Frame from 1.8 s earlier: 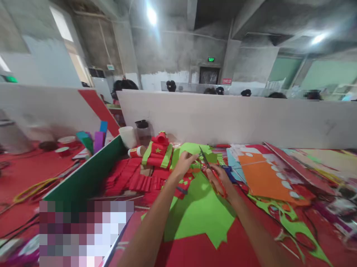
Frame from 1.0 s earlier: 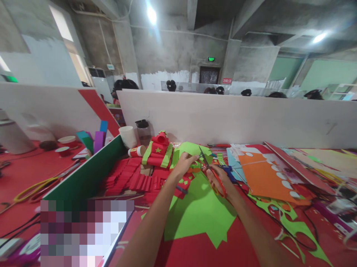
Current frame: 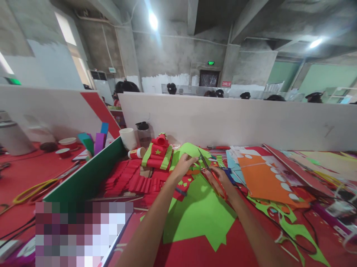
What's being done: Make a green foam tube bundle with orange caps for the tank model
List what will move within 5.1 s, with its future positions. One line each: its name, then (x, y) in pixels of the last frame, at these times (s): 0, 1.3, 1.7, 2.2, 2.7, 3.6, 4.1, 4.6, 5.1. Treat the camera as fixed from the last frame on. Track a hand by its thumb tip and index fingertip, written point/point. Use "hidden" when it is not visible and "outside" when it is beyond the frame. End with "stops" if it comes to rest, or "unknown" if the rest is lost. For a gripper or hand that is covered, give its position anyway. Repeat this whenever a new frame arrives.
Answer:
small green foam sheet with jagged edge: (191, 153) (192, 153) (192, 153) (191, 153) (192, 155) (193, 155) (191, 153) (192, 160) (194, 158)
left hand: (200, 157)/(196, 160) (197, 155)/(195, 158) (196, 156)/(195, 159) (195, 156)/(194, 159) (196, 157)/(194, 160) (197, 158)/(195, 161) (201, 161)/(197, 162) (198, 155)/(194, 157) (193, 152)/(189, 155)
right hand: (205, 173)/(205, 176) (205, 173)/(205, 176) (204, 176)/(205, 178) (206, 177)/(204, 177) (208, 176)/(204, 177) (206, 177)/(205, 178) (208, 174)/(206, 175) (206, 174)/(205, 175) (215, 180)/(202, 179)

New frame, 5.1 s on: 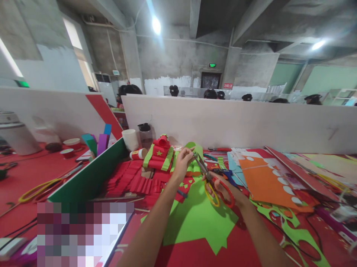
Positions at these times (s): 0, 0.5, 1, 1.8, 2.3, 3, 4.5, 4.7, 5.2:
red and yellow handled scissors: (211, 180) (220, 182) (220, 182) (217, 180) (216, 180) (214, 179) (210, 180) stops
small green foam sheet with jagged edge: (195, 159) (200, 172) (203, 178) (200, 179) (200, 179) stops
left hand: (194, 153)/(190, 156) (196, 156)/(193, 157) (199, 153)/(197, 157) (199, 155)/(196, 157) (198, 154)/(197, 153) (197, 153)/(194, 157) stops
right hand: (216, 182)/(203, 181) (233, 182)/(212, 185) (225, 178)/(212, 181) (218, 176)/(210, 179) (217, 177)/(210, 180) (213, 178)/(207, 178) (212, 174)/(202, 180) (211, 174)/(201, 179) (208, 174)/(201, 177)

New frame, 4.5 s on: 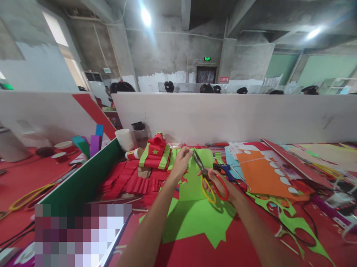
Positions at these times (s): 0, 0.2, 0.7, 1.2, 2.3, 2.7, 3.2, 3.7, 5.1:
small green foam sheet with jagged edge: (195, 177) (194, 175) (194, 175) (194, 173) (195, 172) (195, 172) (195, 171) (197, 169) (203, 161)
right hand: (208, 170)/(199, 176) (207, 170)/(198, 175) (204, 171)/(198, 173) (202, 171)/(197, 174) stops

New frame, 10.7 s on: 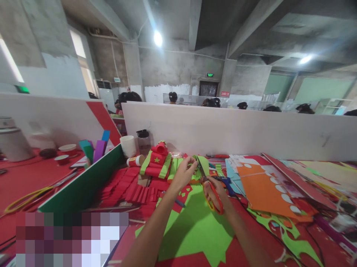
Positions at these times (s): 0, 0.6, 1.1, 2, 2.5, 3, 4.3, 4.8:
red and yellow handled scissors: (207, 183) (207, 184) (207, 184) (209, 184) (231, 171) (219, 186) (249, 162) (217, 173)
small green foam sheet with jagged edge: (201, 167) (202, 168) (205, 171) (206, 174) (213, 186) (221, 206) (248, 185) (254, 184)
left hand: (199, 162)/(196, 166) (199, 163)/(195, 167) (199, 166)/(194, 168) (199, 166)/(195, 168) (198, 168)/(194, 171) (210, 186)/(208, 187) (201, 172)/(201, 172) (207, 172)/(201, 170)
right hand: (202, 184)/(201, 184) (205, 183)/(201, 186) (201, 184)/(203, 188) (204, 183)/(204, 188) (222, 172)/(224, 170) (215, 189)/(213, 177) (254, 169)/(248, 160) (208, 176)/(212, 170)

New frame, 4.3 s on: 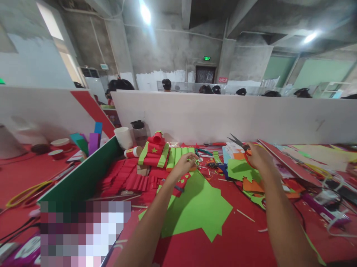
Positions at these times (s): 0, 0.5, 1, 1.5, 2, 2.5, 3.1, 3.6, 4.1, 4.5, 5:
red and yellow handled scissors: (245, 149) (213, 161) (217, 163) (214, 163) (207, 169) stops
tiny green foam cutout: (193, 158) (200, 159) (205, 161) (196, 158) stops
left hand: (198, 160)/(198, 160) (204, 160)/(198, 159) (206, 163)/(203, 163) (200, 156)/(197, 158) (196, 153)/(194, 155) (200, 156)/(198, 157) stops
right hand: (250, 155)/(244, 147) (205, 163)/(209, 158) (209, 162)/(214, 159) (208, 163)/(208, 161) (200, 169)/(200, 170) (201, 167)/(199, 166) (201, 166)/(199, 165) (200, 168)/(199, 166) (200, 169)/(202, 173) stops

